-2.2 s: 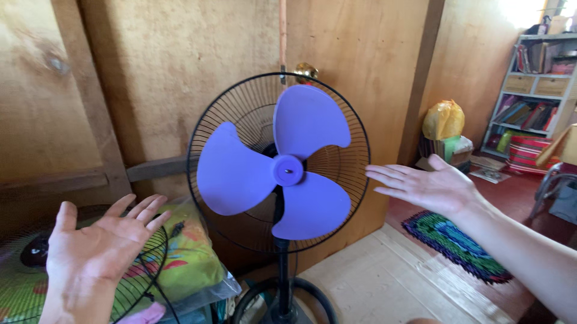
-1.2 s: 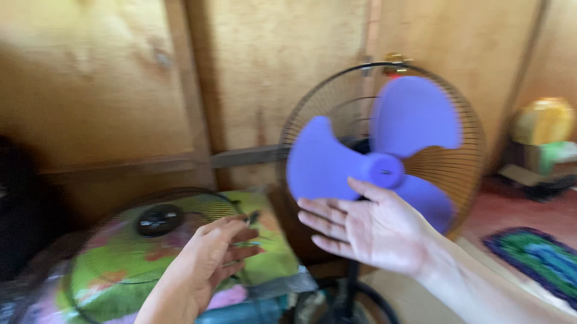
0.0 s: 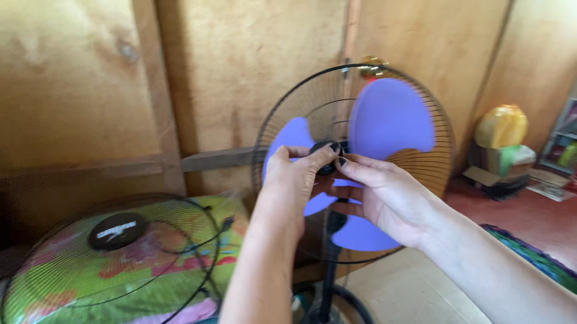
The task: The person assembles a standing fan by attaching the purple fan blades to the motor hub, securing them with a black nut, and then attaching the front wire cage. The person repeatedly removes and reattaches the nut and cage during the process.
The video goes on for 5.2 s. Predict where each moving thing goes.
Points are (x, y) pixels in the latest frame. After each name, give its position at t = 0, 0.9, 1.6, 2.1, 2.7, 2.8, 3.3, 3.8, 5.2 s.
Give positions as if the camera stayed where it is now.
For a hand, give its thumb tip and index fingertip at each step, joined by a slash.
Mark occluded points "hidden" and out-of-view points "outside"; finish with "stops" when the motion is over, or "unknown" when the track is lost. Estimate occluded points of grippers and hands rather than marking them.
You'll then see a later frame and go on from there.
black round blade nut: (325, 157) (486, 178) (347, 193) (317, 196) (368, 175) (383, 173) (470, 175) (455, 182) (367, 175)
left hand: (326, 146)/(313, 153) (452, 172)/(463, 175) (330, 206)/(335, 176) (295, 200)/(298, 183) (343, 194)/(346, 184) (358, 193)/(359, 183) (442, 190)/(453, 183) (433, 197)/(444, 194) (330, 154)/(328, 143)
right hand: (343, 160)/(328, 163) (527, 162)/(492, 155) (386, 185)/(349, 177) (339, 209)/(325, 166) (412, 173)/(385, 158) (429, 173)/(399, 157) (522, 172)/(477, 158) (495, 173)/(459, 161) (371, 188)/(374, 166)

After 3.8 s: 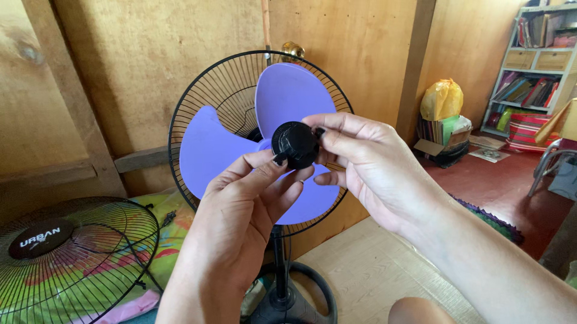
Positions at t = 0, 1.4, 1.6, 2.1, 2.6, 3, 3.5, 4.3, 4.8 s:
black round blade nut: (295, 145) (277, 152) (276, 152) (280, 152) (276, 154) (275, 155) (271, 156) (272, 155) (276, 153)
purple three-blade fan propeller: (269, 151) (269, 151) (276, 151) (282, 151) (275, 153) (276, 156) (270, 156) (274, 156) (279, 154)
left hand: (273, 159)/(286, 156) (242, 137)/(240, 127) (218, 138)/(196, 121) (206, 155)/(203, 142) (228, 147)/(210, 127) (237, 162)/(224, 145) (207, 174)/(196, 160) (193, 183)/(179, 176) (201, 180)/(191, 176)
right hand: (324, 134)/(303, 127) (282, 163)/(281, 143) (282, 164)/(280, 145) (279, 163)/(284, 145) (284, 166)/(283, 146) (284, 166)/(280, 148) (281, 164)/(271, 153) (280, 162)/(274, 148) (289, 166)/(276, 149)

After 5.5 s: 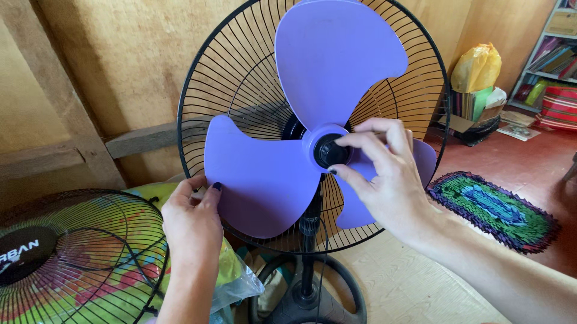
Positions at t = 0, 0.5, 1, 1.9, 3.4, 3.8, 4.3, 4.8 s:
black wire front fan cage with URBAN logo: (17, 255) (17, 255) (17, 255) (17, 255) (37, 248) (23, 242) outside outside
left hand: (214, 189)/(208, 180) (212, 189)/(206, 185) (211, 194)/(205, 188) (199, 178)/(195, 169) outside outside outside outside
right hand: (335, 173)/(340, 140) (346, 170)/(333, 138) (333, 174)/(331, 144) (328, 180)/(320, 160) (184, 254)/(185, 251) (186, 246)/(183, 240) (177, 229)/(166, 207) (222, 196)/(202, 171)

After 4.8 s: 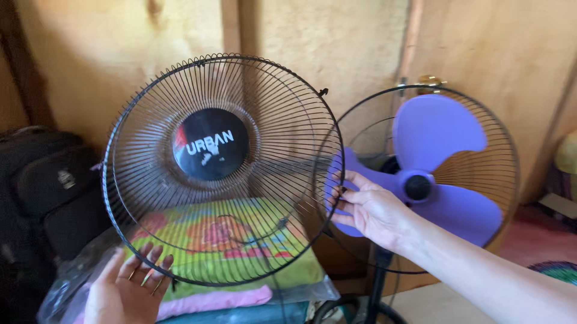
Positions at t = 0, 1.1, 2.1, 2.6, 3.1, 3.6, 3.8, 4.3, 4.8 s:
black wire front fan cage with URBAN logo: (211, 145) (431, 175) (424, 177) (427, 190) (420, 206) (425, 208) stops
left hand: (122, 251)/(148, 249) (306, 179)/(306, 167) (304, 190)/(303, 183) (303, 197)/(303, 189) (307, 208)/(307, 201) (308, 194)/(309, 198) (313, 184)/(312, 189) (346, 175)/(338, 180) (383, 176)/(385, 184)
right hand: (343, 192)/(334, 177) (535, 220)/(526, 206) (529, 225)/(520, 210) (532, 234)/(521, 220) (519, 233)/(510, 223) (532, 224)/(521, 218) (548, 205)/(535, 200) (547, 192)/(518, 193) (505, 172)/(453, 201)

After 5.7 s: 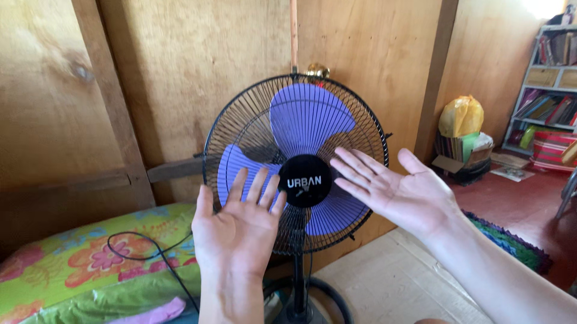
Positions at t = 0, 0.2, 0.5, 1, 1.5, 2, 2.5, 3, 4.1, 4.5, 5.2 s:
black wire front fan cage with URBAN logo: (305, 181) (305, 181) (305, 181) (305, 181) (305, 181) (305, 181) (305, 181) (305, 181) (305, 181) (306, 185) (195, 171)
left hand: (204, 186)/(250, 165) (211, 171)/(261, 155) (210, 168)/(266, 147) (203, 159)/(254, 141) (158, 170)/(239, 120) (61, 148)/(202, 90) (80, 171)/(192, 113) (64, 201)/(179, 149) (219, 174)/(205, 185) (228, 179)/(218, 192) (74, 189)/(75, 203)
right hand: (401, 150)/(346, 151) (402, 144)/(345, 147) (407, 141)/(349, 135) (383, 136)/(320, 149) (394, 108)/(301, 100) (393, 92)/(276, 104) (413, 113)/(305, 127) (461, 121)/(363, 136) (376, 154)/(381, 159) (376, 166)/(392, 165) (301, 137)/(301, 136)

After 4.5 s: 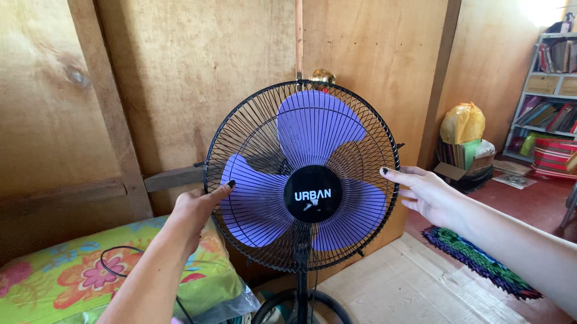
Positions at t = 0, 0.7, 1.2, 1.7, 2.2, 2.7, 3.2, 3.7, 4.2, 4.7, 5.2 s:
black wire front fan cage with URBAN logo: (313, 194) (190, 181) (41, 262) (81, 250) (67, 257) stops
left hand: (227, 187)/(216, 200) (51, 201)/(53, 215) outside (40, 323)/outside (114, 251)/(78, 235) (257, 196)/(231, 186) (222, 188)/(218, 179) (222, 200)/(223, 193) (220, 211)/(224, 205) (222, 205)/(224, 197) (224, 212)/(224, 207)
right hand: (387, 174)/(401, 173) (311, 142)/(310, 141) (162, 228)/(184, 215) (151, 268)/(161, 234) (161, 247)/(169, 226) (311, 189)/(303, 189) (316, 181)/(306, 201) (312, 177)/(305, 195) (307, 176)/(302, 197) (308, 176)/(299, 198) (304, 174)/(305, 197)

